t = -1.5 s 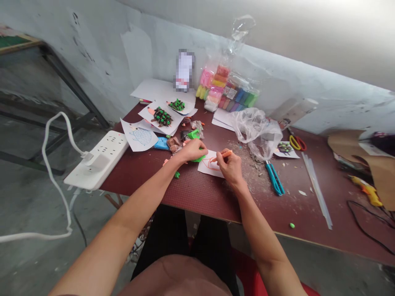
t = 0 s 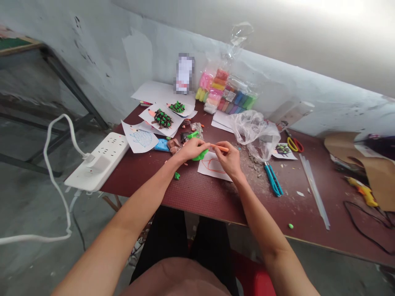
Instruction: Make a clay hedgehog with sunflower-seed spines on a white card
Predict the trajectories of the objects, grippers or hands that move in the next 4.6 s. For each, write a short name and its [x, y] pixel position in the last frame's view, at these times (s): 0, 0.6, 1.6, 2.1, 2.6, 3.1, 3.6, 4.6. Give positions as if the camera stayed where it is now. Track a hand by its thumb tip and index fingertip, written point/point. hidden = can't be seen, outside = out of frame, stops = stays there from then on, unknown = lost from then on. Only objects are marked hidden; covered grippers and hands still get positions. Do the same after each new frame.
flat piece of green clay: [201, 155] [205, 148] [221, 160] [218, 165] stops
left hand: [211, 145]/[206, 152] [208, 144]/[206, 140] [210, 152]/[211, 152] [207, 153]/[210, 154] [203, 154]/[211, 155] [205, 156]/[211, 156] [215, 161]/[213, 154] [212, 161]/[211, 154]
right hand: [214, 147]/[214, 147] [219, 138]/[218, 140] [221, 158]/[221, 160] [219, 161]/[219, 166] [220, 160]/[220, 166] [219, 163]/[219, 163] [218, 162]/[217, 162] [218, 165]/[215, 163]

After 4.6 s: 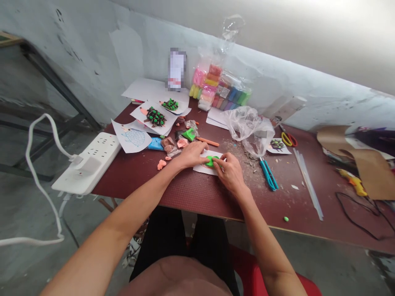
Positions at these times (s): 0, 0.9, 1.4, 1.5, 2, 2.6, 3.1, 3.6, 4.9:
left hand: [208, 159]/[207, 152] [208, 158]/[207, 152] [205, 157]/[207, 153] [202, 154]/[208, 152] [198, 155]/[210, 158] [204, 157]/[211, 149] [203, 159]/[212, 149] [203, 159]/[211, 150] [206, 162]/[210, 150]
right hand: [214, 162]/[211, 160] [210, 162]/[210, 160] [208, 162]/[207, 159] [210, 162]/[207, 159] [207, 167]/[205, 163] [206, 170]/[203, 166] [204, 172]/[202, 168] [207, 172]/[203, 169] [215, 176]/[211, 170]

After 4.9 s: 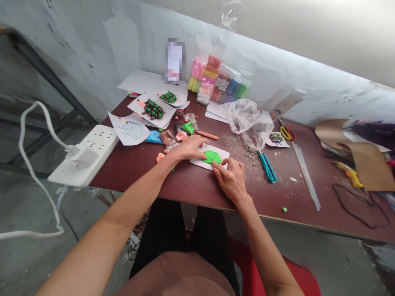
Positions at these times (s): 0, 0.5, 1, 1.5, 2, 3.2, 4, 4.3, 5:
orange marker pen: [207, 135] [207, 135] [207, 135] [207, 135] [207, 135] [208, 132] [220, 164] stops
left hand: [206, 156]/[210, 143] [205, 156]/[210, 143] [206, 156]/[210, 144] [204, 156]/[209, 145] [204, 156]/[209, 144] [204, 156]/[203, 153] stops
right hand: [215, 168]/[211, 163] [214, 169]/[210, 164] [219, 167]/[216, 165] [221, 166]/[218, 162] [228, 166]/[225, 160] [213, 135]/[213, 136] [221, 161]/[217, 165] [217, 161]/[214, 164] [218, 162]/[215, 167]

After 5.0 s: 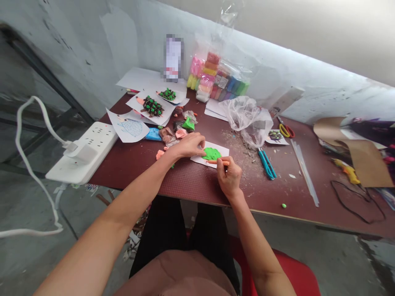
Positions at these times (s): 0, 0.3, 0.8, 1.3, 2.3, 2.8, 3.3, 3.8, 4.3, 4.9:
orange marker pen: [218, 162] [225, 163] [224, 163] [225, 163] [211, 137] stops
left hand: [203, 153]/[201, 149] [203, 153]/[201, 149] [203, 153]/[202, 149] [203, 153]/[201, 149] [203, 153]/[201, 150] [204, 151]/[202, 149] [211, 157]/[210, 159] [214, 159]/[211, 159] stops
right hand: [218, 159]/[215, 164] [226, 158]/[222, 164] [224, 159]/[219, 163] [226, 158]/[222, 164] [218, 137]/[215, 136] [216, 159]/[212, 155] [222, 157]/[218, 154] [222, 156]/[217, 151] [221, 155]/[215, 151] [223, 160]/[216, 154]

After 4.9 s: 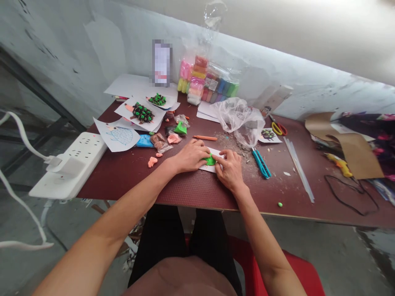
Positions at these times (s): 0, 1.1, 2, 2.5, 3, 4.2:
left hand: [207, 161]/[208, 160] [209, 162]/[210, 162] [206, 160]/[209, 162] [202, 157]/[211, 158] stops
right hand: [217, 162]/[210, 156] [222, 163]/[213, 160] [219, 167]/[209, 165] [220, 168]/[209, 166] [214, 160]/[210, 159] [209, 158]/[208, 161]

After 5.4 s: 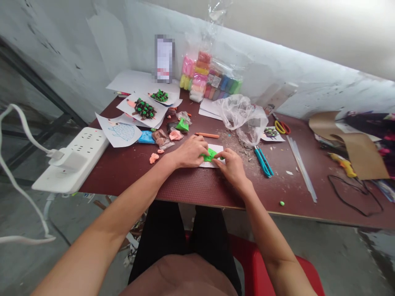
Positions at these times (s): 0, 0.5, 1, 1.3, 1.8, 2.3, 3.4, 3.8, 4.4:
flat piece of green clay: [210, 155] [208, 148] [206, 148] [207, 148] [207, 148] [205, 147] stops
white card with orange outline: [210, 157] [208, 151] [208, 150] stops
left hand: [203, 157]/[207, 159] [200, 145]/[203, 148] [194, 144]/[200, 145] [195, 146]/[202, 141] [196, 148]/[204, 141] [196, 150]/[205, 140] [195, 150]/[206, 138] [193, 150]/[199, 144] [194, 150]/[200, 141]
right hand: [213, 158]/[213, 159] [215, 146]/[211, 146] [217, 154]/[208, 152] [219, 152]/[209, 148] [215, 152]/[205, 149] [212, 152]/[202, 149] [210, 146]/[202, 144] [207, 145]/[199, 144] [206, 145]/[199, 145]

